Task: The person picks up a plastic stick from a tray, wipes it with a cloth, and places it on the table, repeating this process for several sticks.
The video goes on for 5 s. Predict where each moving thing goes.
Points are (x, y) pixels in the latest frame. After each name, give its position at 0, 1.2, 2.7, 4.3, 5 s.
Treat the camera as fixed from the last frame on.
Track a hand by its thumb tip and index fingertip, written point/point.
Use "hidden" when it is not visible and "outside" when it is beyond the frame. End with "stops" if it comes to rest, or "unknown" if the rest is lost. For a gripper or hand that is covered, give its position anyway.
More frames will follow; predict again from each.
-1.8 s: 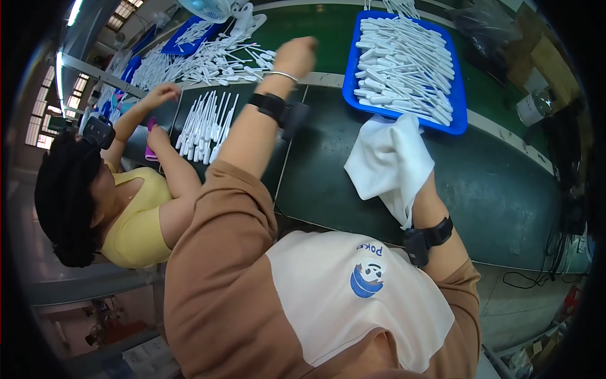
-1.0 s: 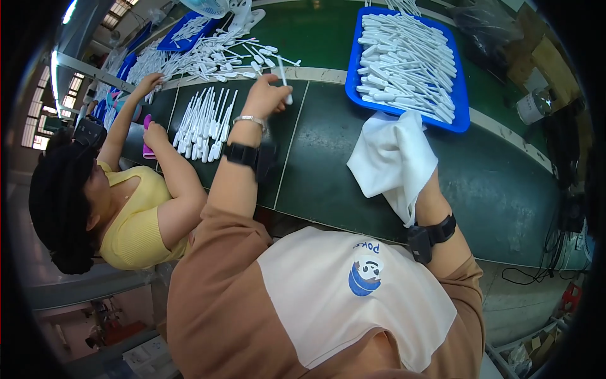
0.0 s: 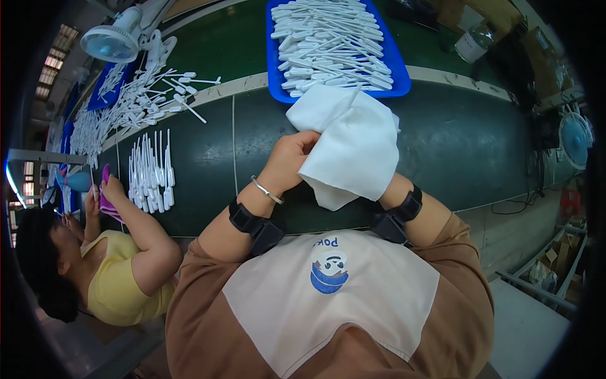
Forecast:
white cloth: (348, 144) (382, 122) (337, 150) stops
white plastic stick: hidden (346, 140) (278, 110) (288, 124) (274, 124)
left hand: (331, 151)/(330, 146) (339, 159)/(341, 158) (293, 115)/(305, 116) (308, 122)/(309, 135) (296, 122)/(297, 126)
right hand: (327, 161)/(323, 140) (381, 118)/(371, 101) (314, 154)/(305, 131) (308, 146)/(303, 132) (320, 145)/(315, 126)

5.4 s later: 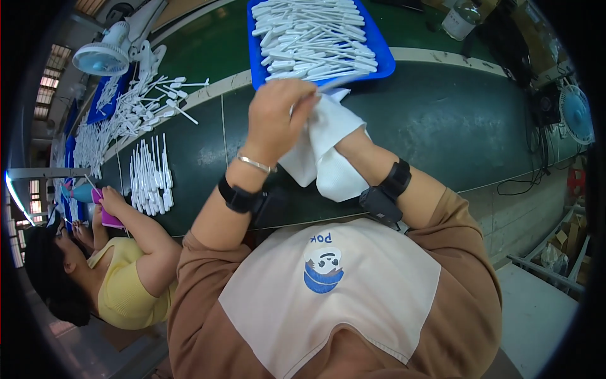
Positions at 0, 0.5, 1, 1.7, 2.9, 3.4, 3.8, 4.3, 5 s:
white cloth: (324, 142) (317, 144) (315, 142) (317, 145) (338, 122) (335, 123) (339, 122) (334, 128) (354, 115)
white plastic stick: (329, 85) (325, 45) hidden hidden hidden hidden hidden hidden hidden
white plastic stick: hidden hidden hidden hidden (278, 99) (287, 107) (286, 105) (298, 105) (329, 112)
left hand: (316, 99)/(316, 94) (326, 38)/(330, 41) (284, 48)/(285, 45) (183, 90)/(179, 91) (284, 126)/(293, 124) (298, 137)/(298, 143) (294, 133)/(294, 138) (304, 137)/(311, 142) (314, 146)/(320, 146)
right hand: (311, 107)/(301, 101) (298, 124)/(284, 110) (301, 124)/(293, 111) (301, 128)/(294, 110) (337, 102)/(328, 90) (329, 106)/(322, 92) (339, 108)/(334, 91) (311, 138)/(311, 111) (347, 111)/(342, 91)

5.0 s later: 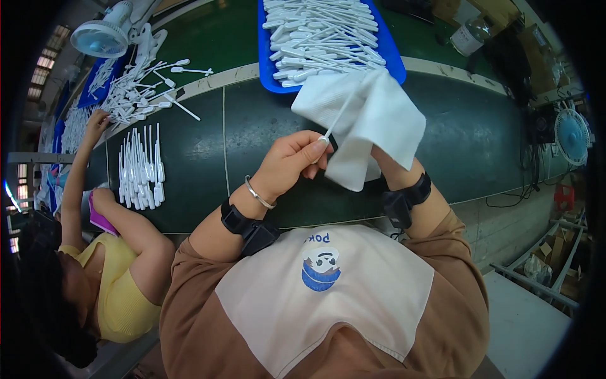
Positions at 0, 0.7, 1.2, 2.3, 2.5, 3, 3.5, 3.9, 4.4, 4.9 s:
white cloth: (365, 121) (384, 109) (337, 133) (333, 142) (331, 140) (343, 135) (347, 134) (341, 140) (339, 145) (343, 141)
white plastic stick: (339, 116) (326, 114) (331, 82) (274, 120) (274, 122) (264, 114) (269, 107) (293, 122) (291, 145) (296, 135)
left hand: (322, 148)/(327, 150) (310, 131)/(323, 150) (319, 158)/(328, 135) (278, 117)/(289, 120) (270, 115)/(282, 118) (235, 102)/(254, 106) (239, 100)/(257, 100) (276, 115)/(291, 115) (280, 149)/(293, 145) (291, 139)/(298, 131)
right hand: (359, 117)/(355, 96) (381, 106)/(378, 84) (316, 128)/(315, 113) (305, 145)/(300, 125) (305, 150)/(297, 131) (327, 127)/(325, 102) (341, 118)/(338, 98) (324, 138)/(324, 112) (325, 128)/(319, 112) (324, 136)/(321, 112)

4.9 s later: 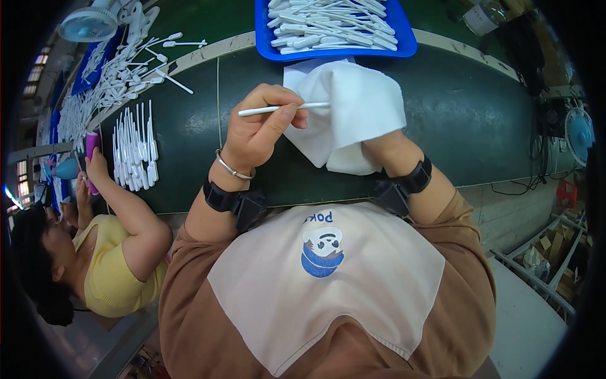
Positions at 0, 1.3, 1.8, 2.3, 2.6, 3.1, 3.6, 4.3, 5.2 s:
white cloth: (348, 114) (349, 108) (341, 108) (339, 112) (344, 110) (352, 106) (369, 95) (354, 110) (346, 117)
white plastic stick: (295, 106) (339, 57) hidden hidden hidden hidden hidden hidden hidden
white plastic stick: (183, 44) (183, 44) (183, 44) (183, 44) (179, 47) (192, 9) (295, 57) (294, 62) (350, 67)
left hand: (290, 110)/(298, 102) (305, 45)/(317, 48) outside (167, 47)/(171, 40) (170, 49)/(175, 44) (203, 47)/(219, 36) (294, 99)/(310, 87) (302, 98)/(310, 90) (329, 125)/(331, 114)
right hand: (327, 107)/(324, 81) (342, 70)/(324, 63) (343, 70)/(330, 68) (345, 72)/(332, 65) unknown

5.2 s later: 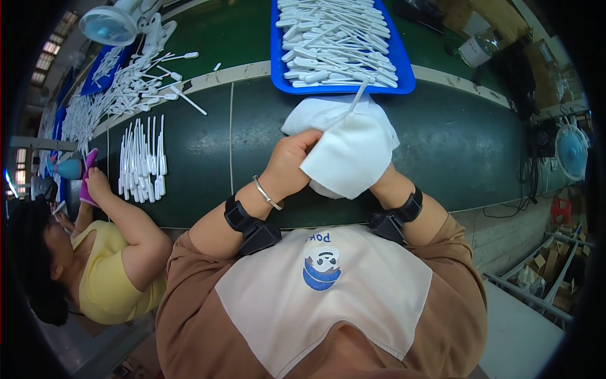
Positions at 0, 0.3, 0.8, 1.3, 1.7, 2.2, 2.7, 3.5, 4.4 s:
white cloth: (348, 147) (387, 117) (360, 129) (374, 115) (354, 133) (344, 141) (348, 131) (346, 140) (366, 130)
white plastic stick: (354, 102) (350, 129) (346, 122) (342, 114) (353, 96) (298, 126) (282, 115) (277, 121) (328, 116)
left hand: (333, 154)/(334, 144) (332, 158)/(333, 149) (323, 148)/(321, 139) (329, 146)/(324, 139) (323, 148)/(327, 133) (293, 113)/(294, 113) (266, 99)/(269, 104) (258, 101)/(258, 112) (285, 108)/(289, 117)
right hand: (335, 153)/(331, 131) (379, 114)/(384, 93) (357, 134)/(356, 113) (371, 105)/(367, 90) (342, 143)/(339, 118) (319, 151)/(313, 126) (331, 140)/(331, 113) (327, 139)/(325, 112) (368, 115)/(362, 102)

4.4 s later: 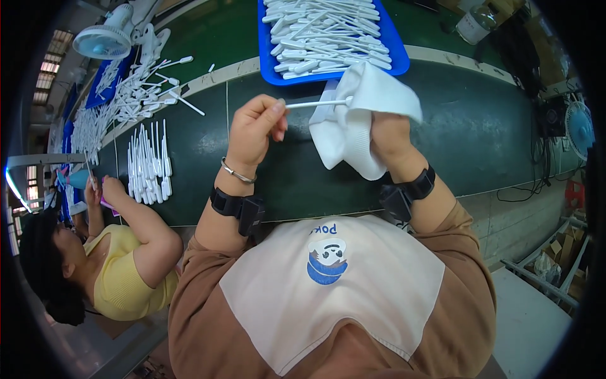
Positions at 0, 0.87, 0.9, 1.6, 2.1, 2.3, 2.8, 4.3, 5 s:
white cloth: (362, 116) (334, 127) (333, 128) (332, 131) (334, 134) (335, 135) (381, 103) (361, 100) (362, 103)
white plastic stick: (312, 104) (325, 19) (324, 21) hidden hidden hidden hidden hidden hidden
white plastic stick: (177, 63) (177, 63) (177, 63) (181, 60) (183, 56) (192, 45) (277, 81) (322, 94) (325, 88)
left hand: (275, 100)/(281, 109) (316, 19)/(309, 27) (318, 20)/(310, 27) (178, 56)/(173, 61) (191, 58)/(188, 64) (192, 57)/(198, 58) (283, 106)/(290, 102) (318, 128)/(327, 133) (321, 125)/(330, 127)
right hand: (361, 100)/(356, 88) (339, 97)/(325, 91) (339, 97)/(324, 90) (340, 92)/(321, 89) (339, 98)/(324, 92) (341, 96)/(327, 92) (414, 88)/(402, 69) (377, 86)/(367, 74) (361, 87)/(350, 74)

